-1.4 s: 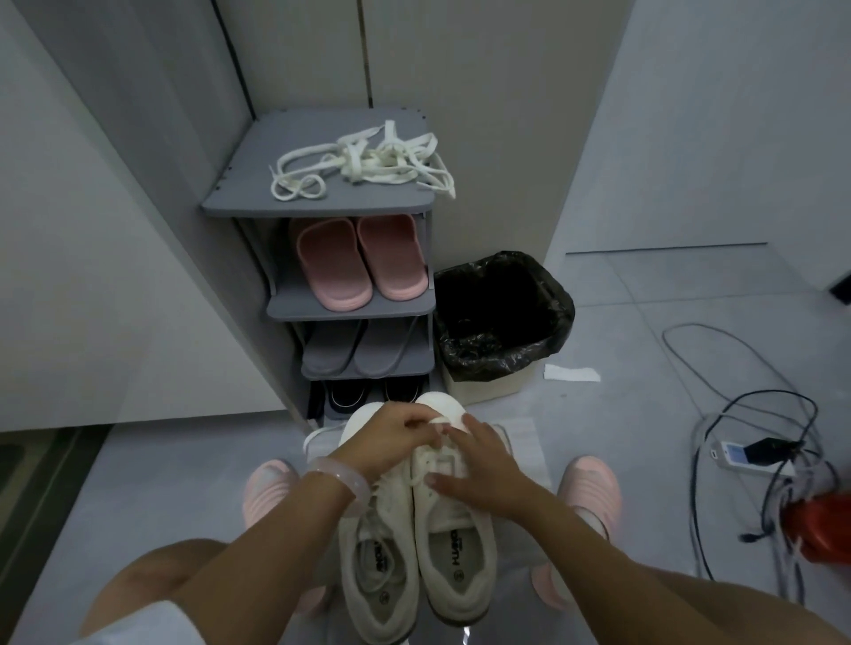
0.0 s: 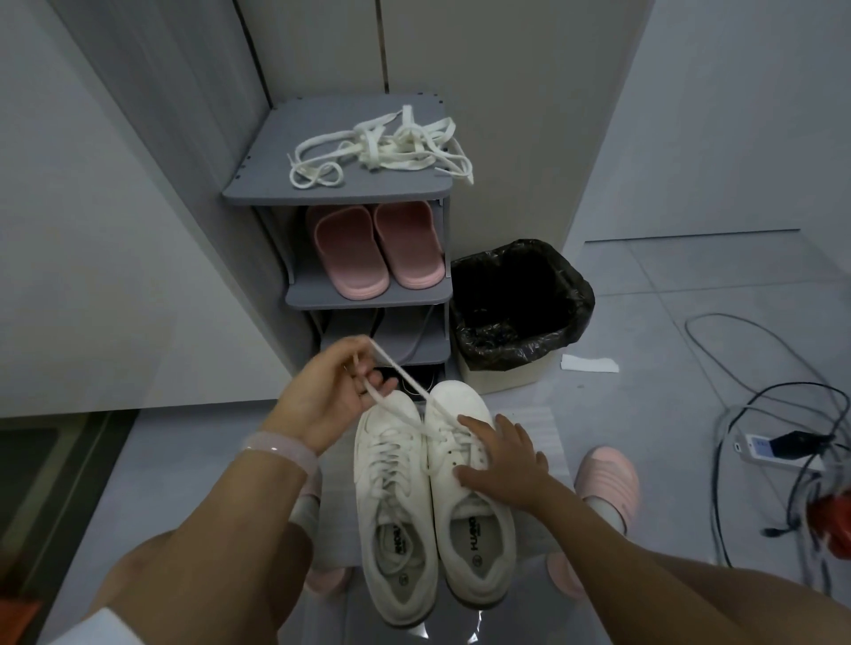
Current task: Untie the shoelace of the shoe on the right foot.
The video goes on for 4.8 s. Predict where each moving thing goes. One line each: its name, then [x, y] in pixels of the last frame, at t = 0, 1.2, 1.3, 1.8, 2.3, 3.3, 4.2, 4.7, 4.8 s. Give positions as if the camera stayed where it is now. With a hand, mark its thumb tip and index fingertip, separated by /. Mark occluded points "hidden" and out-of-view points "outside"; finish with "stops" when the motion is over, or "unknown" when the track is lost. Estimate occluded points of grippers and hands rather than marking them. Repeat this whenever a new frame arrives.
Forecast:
white shoelace: [412, 395] [373, 376] [375, 376] [454, 429] [452, 430] [473, 429] [464, 432] [476, 431] [474, 431]
left hand: [374, 338]/[379, 340] [269, 323]/[257, 350] [286, 323]/[276, 348] [476, 471]/[470, 426] [467, 482]/[469, 431] [464, 531]/[464, 488] [463, 507]/[478, 445] stops
right hand: [452, 469]/[459, 411] [451, 468]/[459, 412] [450, 467]/[459, 413] [472, 428]/[473, 420] [461, 420]/[462, 417] [510, 412]/[505, 407] [500, 432]/[513, 449] [537, 409]/[533, 412] [536, 403]/[542, 390]

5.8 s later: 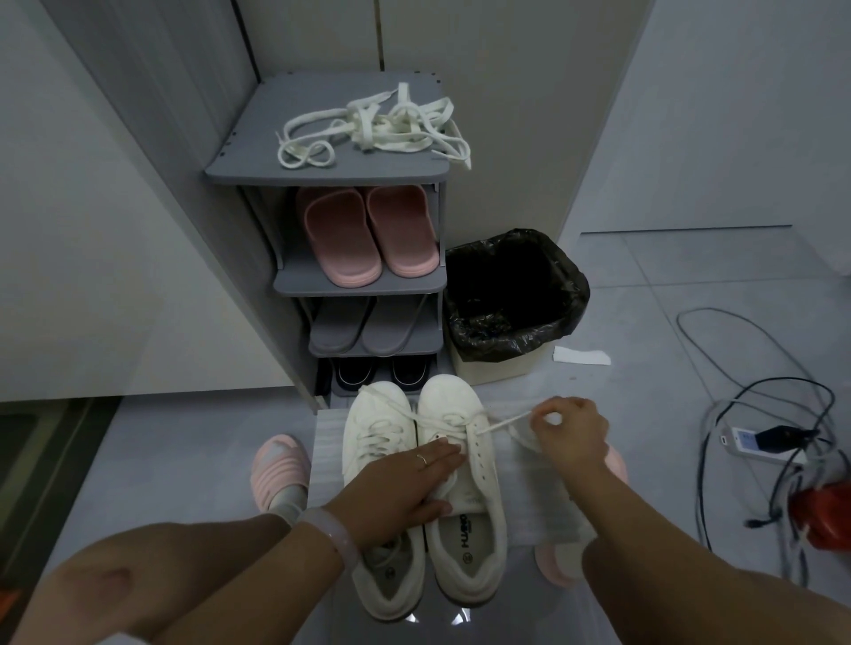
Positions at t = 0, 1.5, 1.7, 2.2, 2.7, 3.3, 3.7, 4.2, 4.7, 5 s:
white shoelace: [475, 430] [453, 425] [455, 425] [479, 418] [450, 424] [452, 422] [484, 399] [467, 420] [485, 421] [554, 372]
left hand: [456, 498]/[472, 438] [457, 496]/[470, 437] [458, 495]/[471, 437] [458, 489]/[467, 431] [461, 468]/[446, 435] [467, 490]/[463, 428] [467, 490]/[461, 434] [468, 487]/[462, 428] [468, 488]/[462, 432] [471, 488]/[465, 435]
right hand: [534, 409]/[527, 407] [468, 424]/[471, 412] [475, 427]/[473, 413] [538, 409]/[540, 396] [459, 411]/[466, 417] [454, 420]/[460, 420] [527, 336]/[527, 344] [498, 425]/[481, 415] [495, 380]/[500, 400] [707, 263]/[707, 272]

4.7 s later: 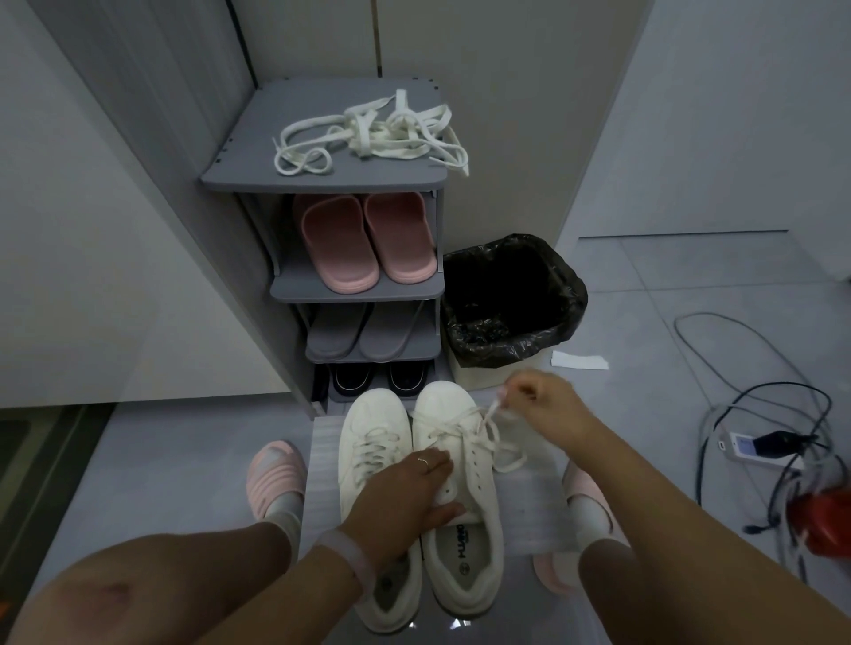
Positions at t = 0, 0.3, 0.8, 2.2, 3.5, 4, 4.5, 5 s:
white shoelace: [483, 430] [552, 380] [485, 427] [444, 432] [451, 420] [448, 421] [465, 432] [474, 429]
left hand: [466, 497]/[460, 440] [469, 497]/[463, 442] [466, 495]/[461, 438] [466, 495]/[462, 439] [436, 416]/[435, 407] [392, 388]/[394, 389] [472, 444]/[473, 439] [471, 449]/[476, 435]
right hand: [493, 388]/[499, 407] [705, 271]/[706, 281] [486, 399]/[493, 404] [458, 411]/[449, 397] [468, 399]/[470, 393] [483, 427]/[481, 416] [479, 426]/[480, 426] [509, 401]/[502, 409]

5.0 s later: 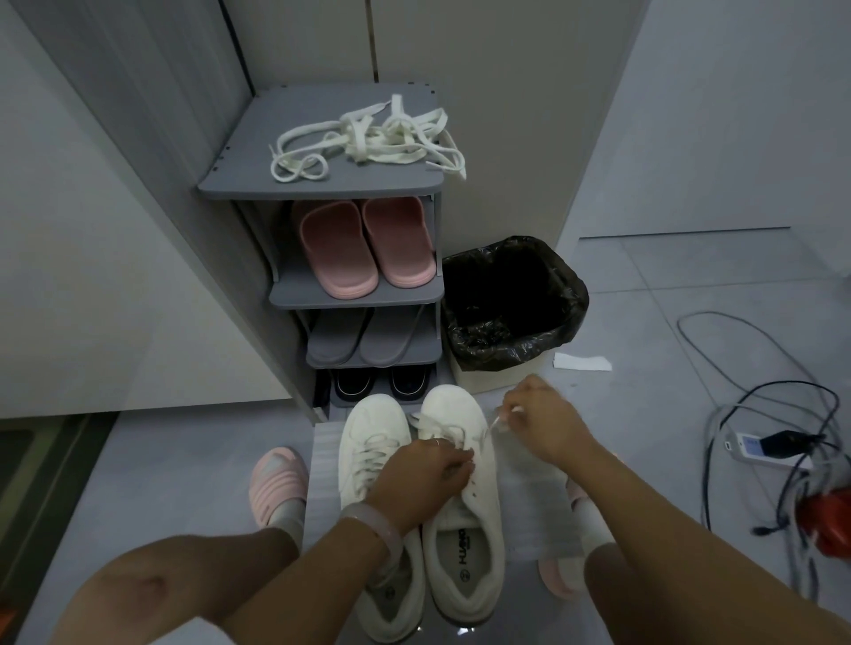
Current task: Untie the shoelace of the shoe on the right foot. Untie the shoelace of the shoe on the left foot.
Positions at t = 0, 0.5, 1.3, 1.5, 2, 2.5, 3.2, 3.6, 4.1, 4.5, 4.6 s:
white shoelace: [476, 434] [471, 436] [472, 405] [476, 429] [515, 309] [474, 251] [501, 275] [500, 355] [495, 261] [477, 337] [477, 337]
left hand: [472, 454]/[478, 440] [468, 454]/[472, 449] [453, 415]/[460, 405] [474, 403]/[465, 421] [433, 350]/[432, 324] [478, 270]/[484, 274] [509, 236]/[565, 216] [479, 388]/[504, 363] [349, 415]/[370, 402] [352, 471]/[357, 455] [348, 491]/[351, 466]
right hand: [511, 405]/[504, 413] [487, 434]/[485, 420] [482, 402]/[477, 390] [451, 440]/[427, 394] [529, 276]/[511, 276] [508, 152]/[495, 166] [416, 347]/[403, 303] [481, 332]/[445, 332] [527, 220]/[519, 222] [438, 449]/[417, 447] [420, 486]/[401, 489]

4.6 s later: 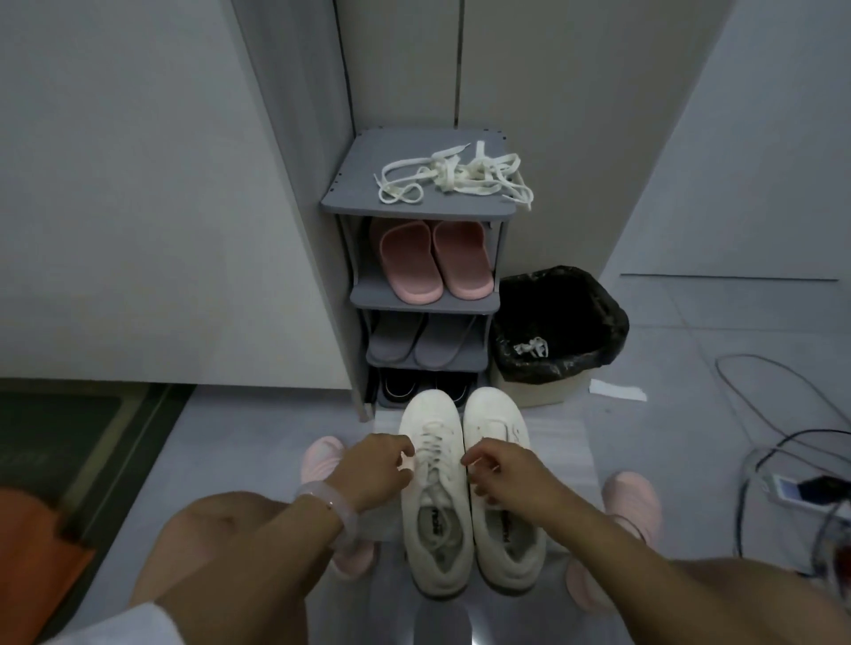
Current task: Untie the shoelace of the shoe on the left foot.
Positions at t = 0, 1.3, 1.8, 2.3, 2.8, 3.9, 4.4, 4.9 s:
white shoelace: [432, 451] [430, 442] [429, 442] [431, 445] [429, 447] [426, 442] [424, 437] [429, 418]
left hand: [412, 462]/[413, 444] [425, 457]/[421, 454] [427, 446]/[423, 449] [425, 475]/[406, 463] [425, 468]/[418, 452] [397, 563]/[429, 509] [426, 501]/[417, 486] [429, 479]/[406, 435]
right hand: [476, 462]/[460, 463] [438, 475]/[452, 461] [447, 458]/[454, 466] [450, 446]/[453, 442] [455, 445]/[455, 445] [451, 447]/[458, 458] [446, 452]/[448, 451] [483, 396]/[481, 401]

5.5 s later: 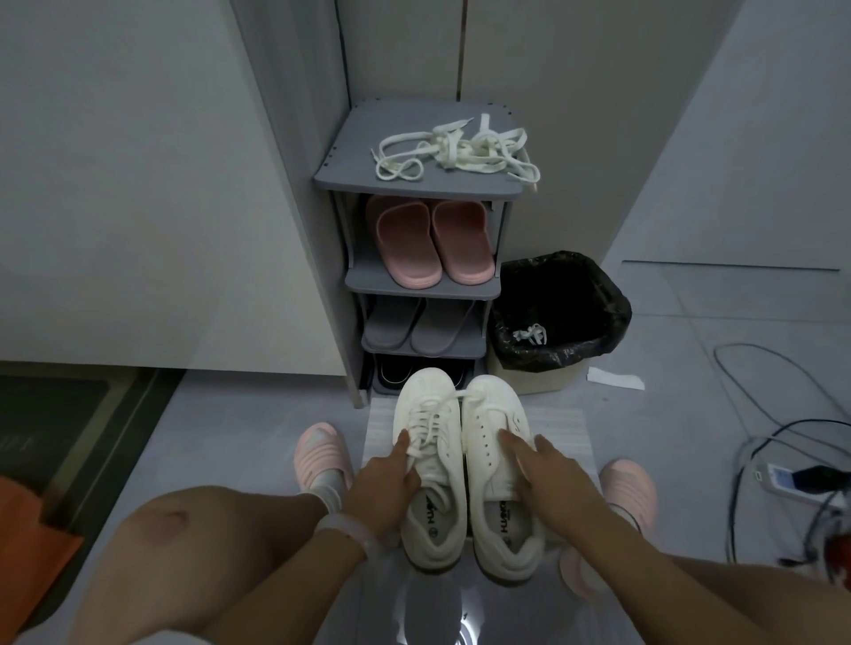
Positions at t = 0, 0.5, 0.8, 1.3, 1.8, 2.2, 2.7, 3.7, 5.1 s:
white sneaker: [503, 479] [579, 482] [579, 483] [581, 475] stops
white sneaker: [429, 471] [453, 472] stops
white shoelace: [428, 424] [428, 424] [428, 424] [467, 417] [454, 423] [457, 430] [466, 434] [454, 425] [469, 415]
left hand: [417, 460]/[405, 417] [441, 456]/[431, 412] [440, 459]/[429, 420] [447, 447]/[443, 445] [398, 410]/[397, 395] [390, 404]/[392, 409] [408, 400]/[412, 403] [446, 463]/[440, 429] [446, 475]/[450, 435]
right hand: [516, 475]/[496, 422] [602, 460]/[581, 428] [551, 434]/[533, 413] [455, 466]/[470, 445] [472, 467]/[468, 443] [485, 464]/[475, 437] [469, 475]/[449, 439] [459, 434]/[458, 430] [465, 442]/[470, 453]

